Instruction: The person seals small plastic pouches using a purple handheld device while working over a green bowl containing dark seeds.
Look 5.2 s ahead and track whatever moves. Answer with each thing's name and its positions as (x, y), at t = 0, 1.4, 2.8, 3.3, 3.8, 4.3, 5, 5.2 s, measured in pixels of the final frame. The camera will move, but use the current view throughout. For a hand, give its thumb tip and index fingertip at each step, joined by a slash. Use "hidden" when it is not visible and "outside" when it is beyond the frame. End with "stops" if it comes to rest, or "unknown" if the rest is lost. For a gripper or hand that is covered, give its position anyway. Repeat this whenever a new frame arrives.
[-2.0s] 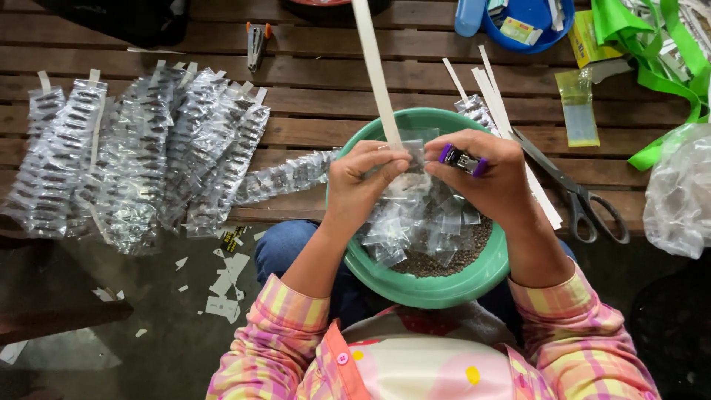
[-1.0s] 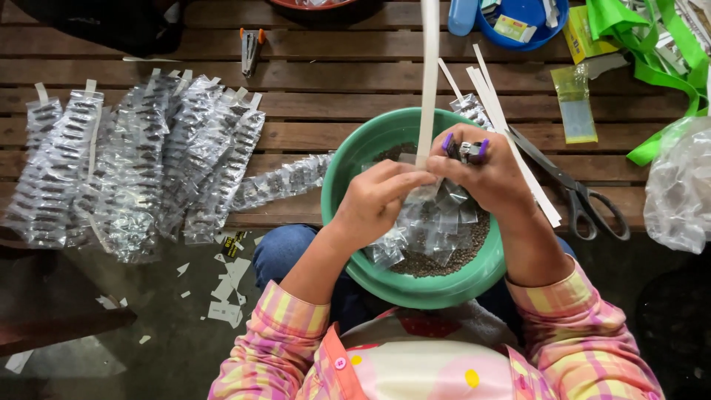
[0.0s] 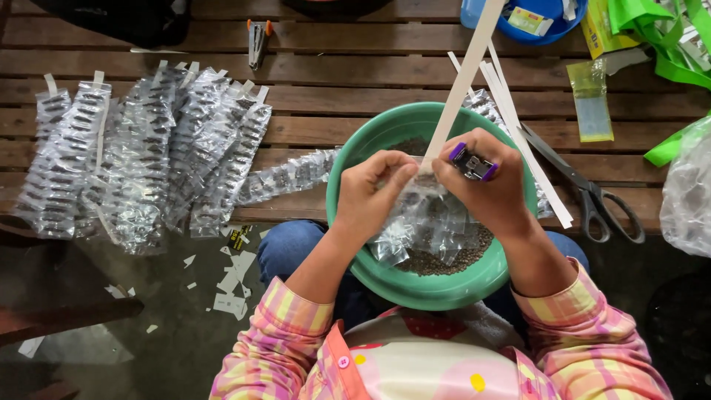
purple stapler: (473, 164) (443, 174) (464, 186) (494, 153) (499, 153) (482, 172) (472, 173) (486, 173)
long white cardboard strip: (463, 81) (483, 96) (391, 82) (411, 74) (465, 85) (434, 75) (457, 89) (443, 82)
small clear seed pouch: (424, 187) (419, 194) (394, 174) hidden hidden hidden hidden hidden
small clear seed pouch: hidden hidden hidden (449, 174) (437, 163) (426, 169) (427, 190) (424, 187)
left hand: (418, 170)/(417, 162) (418, 172)/(417, 173) (374, 144)/(363, 128) (397, 158)/(407, 153) (420, 176)/(422, 174) (412, 170)/(412, 162) (413, 174)/(415, 174) (407, 171)/(414, 168)
right hand: (441, 161)/(446, 163) (431, 195)/(434, 173) (466, 196)/(463, 189) (454, 170)/(469, 170) (437, 168)/(459, 156) (432, 170)/(439, 153) (439, 178)/(444, 174) (445, 179)/(453, 171)

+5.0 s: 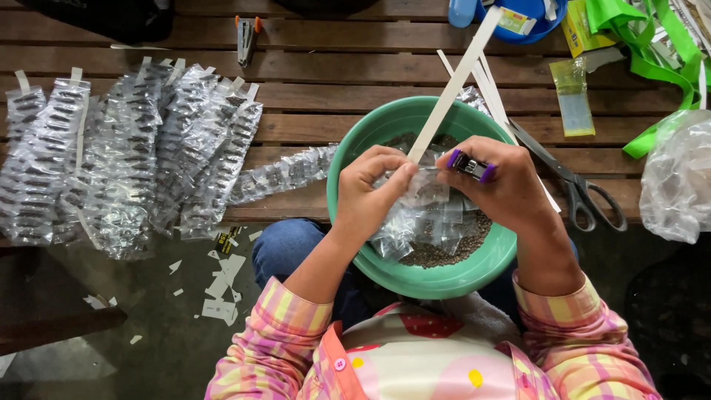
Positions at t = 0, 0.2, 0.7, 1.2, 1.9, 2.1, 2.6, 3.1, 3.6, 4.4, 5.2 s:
purple stapler: (471, 167) (485, 167) (495, 151) (485, 158) (483, 161) (486, 159) (468, 165) (446, 175) (444, 181) (456, 151) (430, 163)
long white cardboard strip: (455, 84) (441, 77) (468, 91) (467, 87) (468, 95) (481, 93) (483, 99) (479, 95) (502, 104) (399, 79) (369, 72)
small clear seed pouch: (427, 184) (424, 182) (431, 183) (427, 188) (425, 195) (426, 196) (428, 190) (422, 196) (423, 199) (389, 162) (385, 158)
left hand: (413, 169)/(414, 169) (407, 166)/(414, 163) (420, 178)/(425, 138) (427, 178)/(430, 174) (420, 176)/(424, 172) (421, 177)/(422, 173) (423, 177)/(421, 174) (421, 173)/(421, 173) (420, 174)/(424, 175) (377, 144)/(358, 127) (369, 147)/(386, 138)
right hand: (438, 172)/(444, 168) (444, 173)/(452, 165) (446, 156)/(454, 152) (438, 165)/(447, 164) (437, 170)/(449, 169) (436, 170)/(449, 168) (465, 189)/(457, 161) (431, 200)/(434, 176) (435, 209)/(436, 167) (452, 166)/(451, 152) (438, 163)/(431, 151)

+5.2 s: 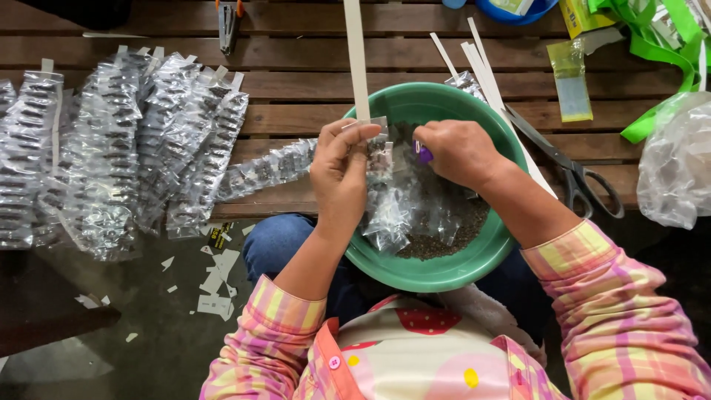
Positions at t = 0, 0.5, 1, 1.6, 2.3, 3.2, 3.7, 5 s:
purple stapler: (423, 152) (426, 146) (470, 147) (491, 133) (466, 152) (476, 151) (483, 142) (485, 153)
long white cardboard strip: (357, 58) (365, 60) (446, 73) (430, 65) (441, 69) (438, 78) (452, 78) (487, 94)
small clear seed pouch: hidden hidden (436, 170) (413, 154) (416, 174) (419, 177) (423, 175) (426, 187)
left hand: (359, 139)/(377, 130) (361, 141)/(379, 131) (413, 173)/(423, 163) (400, 157)/(401, 154) (411, 169)/(408, 163) (412, 165)/(410, 159) (417, 181)/(411, 150) (413, 174)/(417, 166)
right hand: (432, 153)/(425, 140) (430, 151)/(420, 131) (455, 180)/(438, 144) (433, 148)/(439, 114) (423, 168)/(428, 150) (423, 171)/(428, 146) (438, 154)/(445, 147) (424, 161)/(446, 151)

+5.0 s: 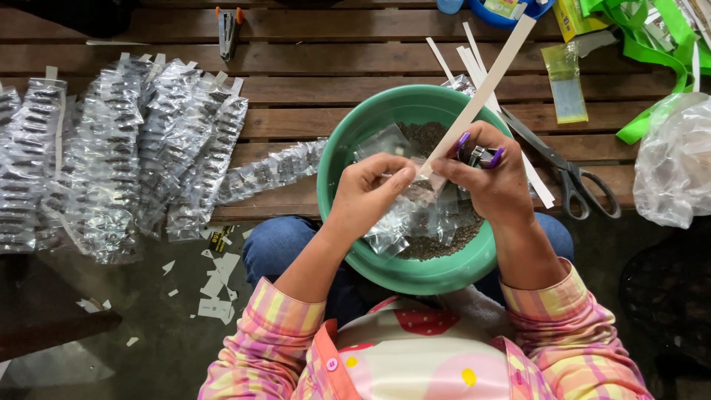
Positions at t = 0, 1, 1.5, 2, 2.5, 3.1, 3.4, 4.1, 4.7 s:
purple stapler: (480, 153) (442, 177) (432, 176) (432, 185) (482, 147) (496, 158) (455, 178) (470, 145) (455, 139)
long white cardboard strip: (481, 96) (495, 113) (497, 114) (502, 113) (400, 74) (460, 81) (425, 104) (416, 98) (416, 98)
small clear seed pouch: (423, 187) (419, 188) (413, 194) (412, 194) (395, 163) (438, 170) (400, 172) (375, 153) hidden
left hand: (410, 174)/(414, 167) (410, 172)/(412, 173) (412, 173)/(415, 175) (409, 171)/(412, 170) (382, 148)/(386, 152) (435, 154)/(423, 157) (408, 159)/(394, 153) (450, 167)/(458, 149) (427, 160)/(424, 136)
right hand: (420, 162)/(442, 151) (434, 203)/(425, 172) (415, 200)/(419, 178) (413, 222)/(428, 183) (465, 168)/(468, 139) (452, 175)/(465, 138) (456, 193)/(450, 167) (455, 165)/(463, 92) (448, 155)/(472, 126)

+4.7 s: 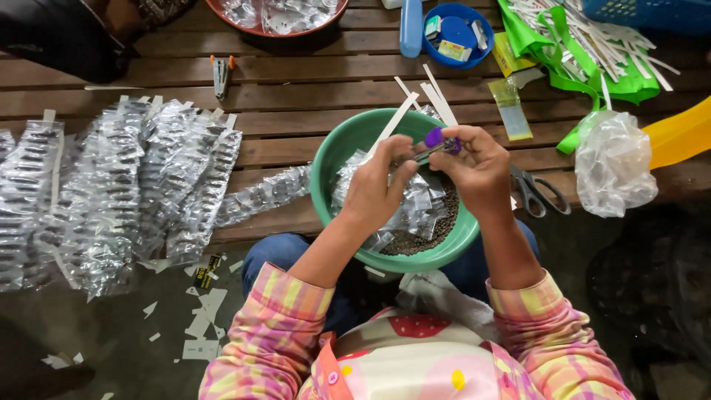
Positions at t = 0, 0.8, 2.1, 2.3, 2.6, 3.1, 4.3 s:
purple stapler: (433, 144) (393, 159) (370, 149) (359, 137) (363, 137) (367, 141) (374, 137)
small blue bowl: (458, 36) (458, 36) (458, 36) (458, 36) (459, 33) (475, 66) (470, 60)
small yellow staple box: (453, 50) (453, 50) (453, 50) (453, 50) (453, 50) (453, 50) (475, 61)
left hand: (413, 163)/(408, 143) (338, 131)/(365, 132) (359, 134)/(388, 159) (348, 124)/(374, 146) (353, 127)/(378, 149) (359, 130)/(381, 152) (367, 129)/(391, 146)
right hand: (429, 159)/(445, 134) (398, 158)/(415, 150) (427, 89)/(426, 82) (481, 62)/(479, 54) (469, 60)/(462, 55) (482, 92)/(482, 80) (466, 88)/(459, 87)

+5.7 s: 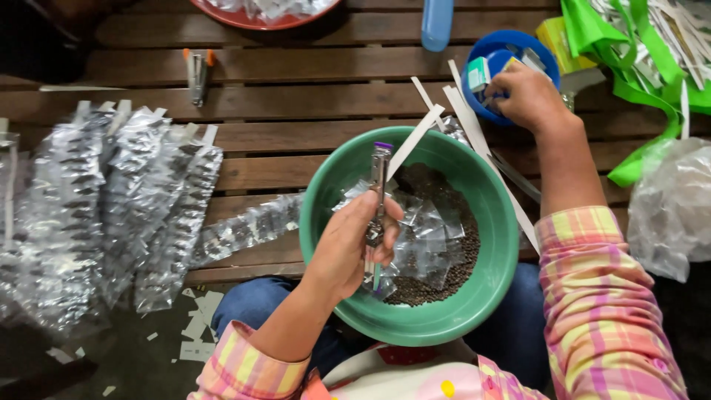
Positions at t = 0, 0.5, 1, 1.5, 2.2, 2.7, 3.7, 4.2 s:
purple stapler: (378, 202) (377, 203) (377, 213) (384, 217) (387, 215) (387, 209) (387, 219) (369, 229)
small yellow staple box: (512, 67) (512, 67) hidden hidden (527, 72) stops
strip of metal staples: hidden hidden hidden hidden hidden hidden (421, 170) (394, 220)
left hand: (377, 195)/(400, 217) (371, 192)/(400, 213) (365, 197)/(400, 224) (378, 205)/(405, 229) (383, 209)/(407, 231) (376, 199)/(405, 219) (373, 207)/(411, 232) (354, 199)/(382, 247)
right hand: (496, 102)/(489, 96) (502, 98)/(502, 96) (473, 126)/(473, 94) (472, 119)/(474, 96) (490, 111)/(498, 104) (491, 110)/(492, 104) (426, 172)/(422, 160) (403, 221)/(387, 205)

